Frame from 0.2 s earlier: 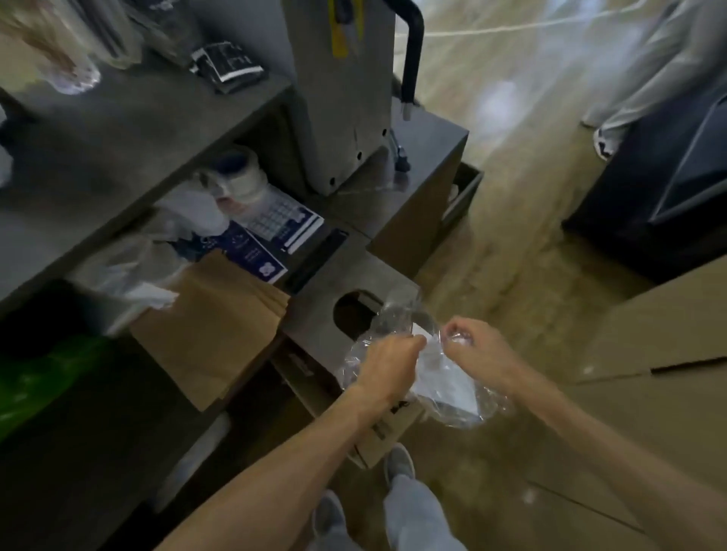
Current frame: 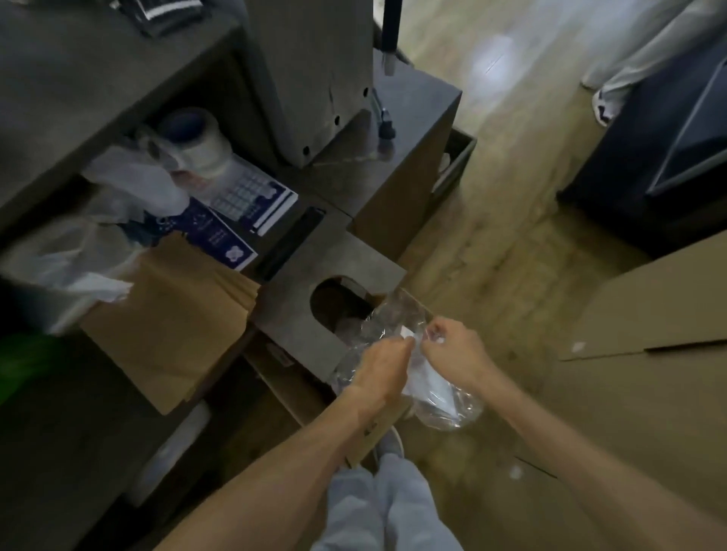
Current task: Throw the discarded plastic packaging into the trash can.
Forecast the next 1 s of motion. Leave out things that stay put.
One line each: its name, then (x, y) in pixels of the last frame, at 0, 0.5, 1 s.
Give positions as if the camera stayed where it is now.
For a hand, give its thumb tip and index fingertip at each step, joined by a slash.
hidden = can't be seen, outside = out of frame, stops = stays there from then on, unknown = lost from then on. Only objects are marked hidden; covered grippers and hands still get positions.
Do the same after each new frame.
clear plastic packaging with white label: (416, 369) (350, 351) (356, 372)
left hand: (395, 364)/(407, 347) (361, 394)/(359, 369) (391, 417)/(414, 396)
right hand: (425, 341)/(426, 342) (342, 317)/(347, 307) (363, 362)/(357, 326)

